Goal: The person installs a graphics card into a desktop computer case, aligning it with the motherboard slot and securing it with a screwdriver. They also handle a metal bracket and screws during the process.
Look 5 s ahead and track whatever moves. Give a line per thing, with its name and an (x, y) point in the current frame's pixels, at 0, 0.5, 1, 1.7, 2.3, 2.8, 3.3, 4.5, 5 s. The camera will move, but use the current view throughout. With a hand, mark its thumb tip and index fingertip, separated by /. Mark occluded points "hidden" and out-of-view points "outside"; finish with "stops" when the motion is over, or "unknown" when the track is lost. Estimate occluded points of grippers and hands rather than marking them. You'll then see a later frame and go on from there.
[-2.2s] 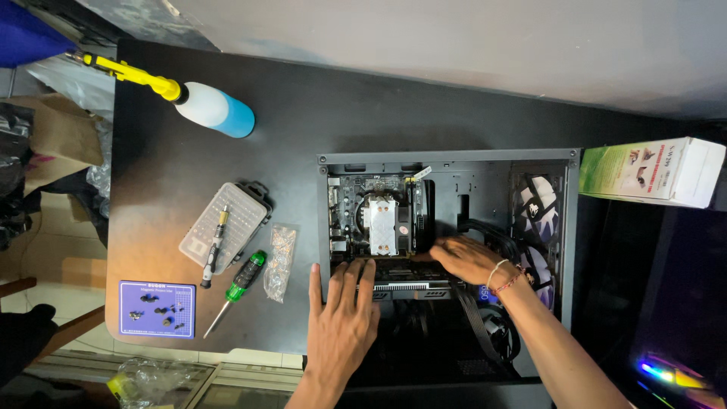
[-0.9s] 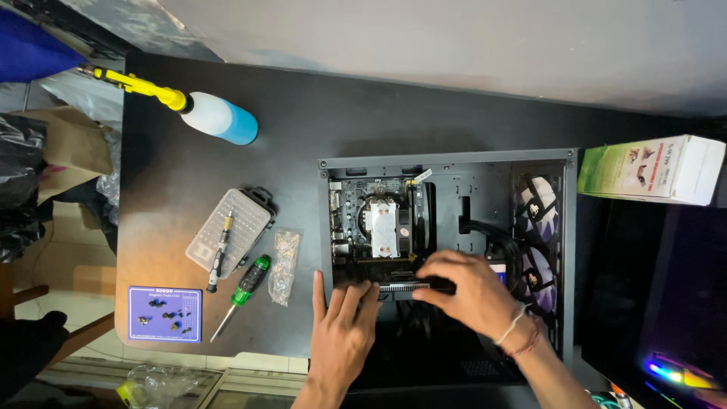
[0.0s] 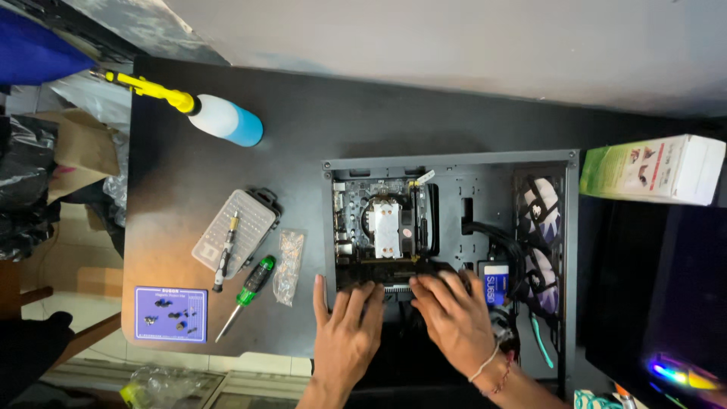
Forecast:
right hand: (414, 303)/(412, 281) (416, 298)/(412, 280) (414, 305)/(410, 285) (428, 303)/(431, 286) (429, 299)/(429, 285) (428, 301)/(430, 282) (453, 251)/(440, 254) (433, 248)/(431, 245) (422, 287)/(425, 271)

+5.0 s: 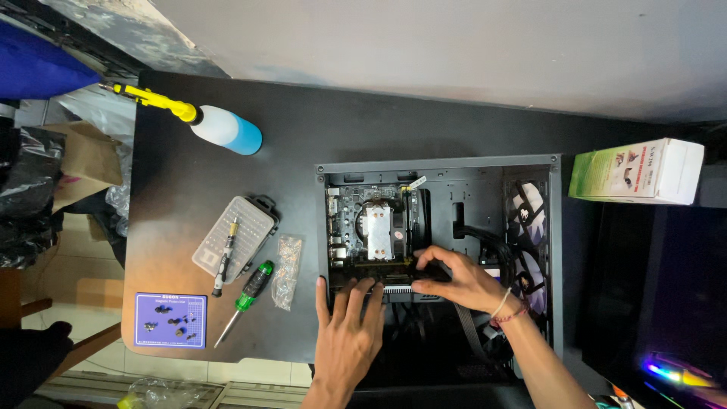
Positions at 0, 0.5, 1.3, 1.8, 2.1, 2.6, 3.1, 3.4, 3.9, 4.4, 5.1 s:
graphics card: (396, 286) (395, 283) (382, 287) (389, 294) stops
green and black screwdriver: (245, 302) (245, 302) (245, 302) (245, 302) (245, 302) (245, 302) (245, 302) (245, 302) (258, 299) (240, 317) (266, 341)
left hand: (381, 306)/(380, 287) (376, 300)/(373, 291) (308, 314)/(305, 299) (317, 319)/(318, 311) (317, 317)/(322, 306) (288, 334)/(295, 325) (238, 347)/(245, 339) (219, 347)/(223, 336) (218, 349)/(219, 337) (185, 359)/(191, 347) (201, 351)/(210, 340)
right hand: (416, 288)/(419, 272) (408, 284)/(421, 270) (395, 303)/(401, 308) (377, 340)/(378, 333) (395, 342)/(392, 335) (323, 347)/(324, 346) (228, 357)/(238, 352) (216, 340)/(227, 337) (269, 306)/(247, 302) (239, 326)/(231, 325) (269, 336)/(263, 346)

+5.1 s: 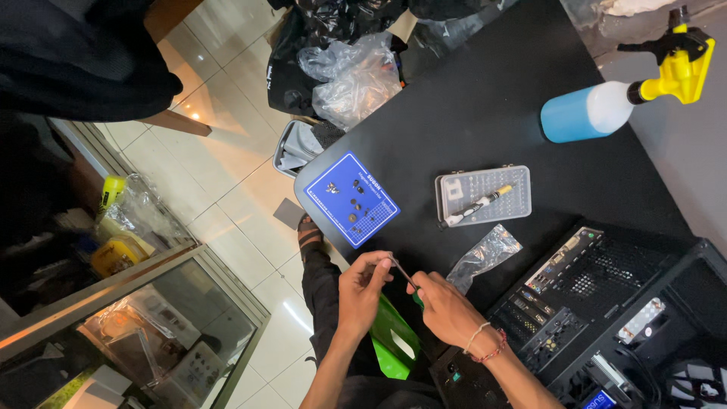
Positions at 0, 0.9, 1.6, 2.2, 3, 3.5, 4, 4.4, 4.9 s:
green and black screwdriver: (418, 294) (408, 292) (483, 356) outside outside outside outside outside outside
small screw: hidden (348, 234) (426, 271) (543, 328) (584, 373) (571, 370) (550, 347) (553, 334) (564, 323)
left hand: (387, 262)/(392, 256) (360, 239)/(360, 230) (420, 270)/(424, 267) (538, 327)/(538, 333) (584, 372)/(586, 370) (575, 371)/(573, 372) (551, 349)/(554, 345) (552, 341)/(554, 328) (560, 343)/(559, 314)
right hand: (429, 295)/(412, 296) (416, 289)/(405, 297) (484, 334)/(468, 351) outside outside outside outside/(595, 400) outside outside

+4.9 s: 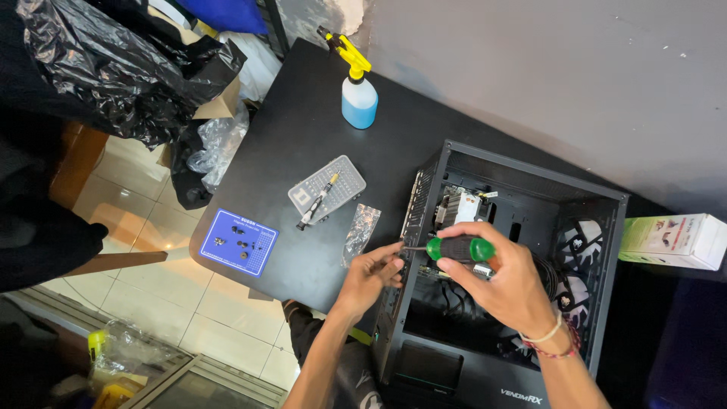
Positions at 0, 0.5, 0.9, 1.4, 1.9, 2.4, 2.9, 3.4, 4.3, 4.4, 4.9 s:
green and black screwdriver: (437, 249) (428, 240) (424, 238) (420, 239) (420, 240) (421, 249) (405, 252) (411, 252) hidden hidden hidden
right hand: (440, 264)/(441, 239) (423, 249)/(422, 226) (419, 251)/(417, 230) (416, 250)/(414, 229) (415, 252)/(414, 232) (419, 260)/(437, 241) (421, 257)/(418, 231) (431, 268)/(430, 235) (421, 250)/(423, 239) (425, 249)/(426, 241) (425, 255)/(420, 222)

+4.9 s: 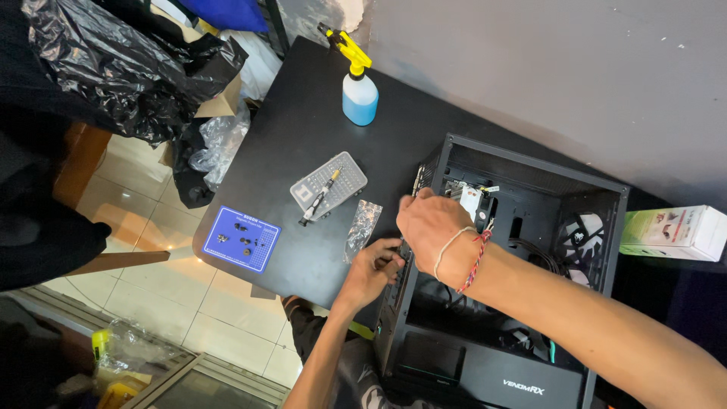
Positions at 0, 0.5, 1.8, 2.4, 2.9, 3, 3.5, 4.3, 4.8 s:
right hand: (427, 248)/(422, 216) (416, 251)/(423, 234) (425, 252)/(417, 225) (409, 250)/(418, 232) (413, 262)/(417, 221) (419, 257)/(420, 221) (409, 239)/(420, 235) (404, 244)/(417, 239) (407, 247)/(415, 238)

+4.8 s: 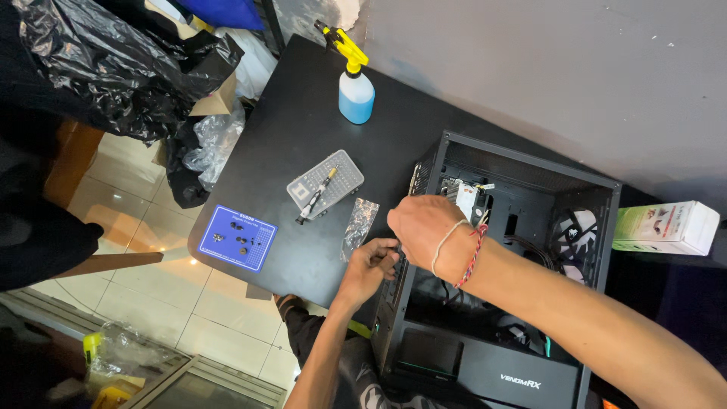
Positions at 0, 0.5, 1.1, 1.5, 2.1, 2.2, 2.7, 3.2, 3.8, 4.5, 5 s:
green and black screwdriver: hidden hidden hidden (408, 243) (445, 229) (447, 227) (455, 222) (450, 219) (459, 215) (451, 216) (426, 216)
left hand: (397, 255)/(396, 244) (398, 255)/(395, 244) (398, 255)/(395, 244) (384, 245)/(386, 234) (382, 233)/(383, 224) (381, 233)/(382, 224) (386, 232)/(387, 227) (393, 233)/(396, 226) (388, 235)/(389, 225) (396, 234)/(397, 223) (398, 237)/(412, 218)
right hand: (404, 244)/(413, 235) (413, 247)/(413, 228) (408, 244)/(421, 245) (408, 249)/(426, 250) (457, 237)/(478, 227) (458, 237)/(479, 227) (470, 240)/(477, 223) (473, 238)/(467, 219) (479, 228)/(477, 210) (460, 224)/(474, 209) (430, 224)/(436, 210)

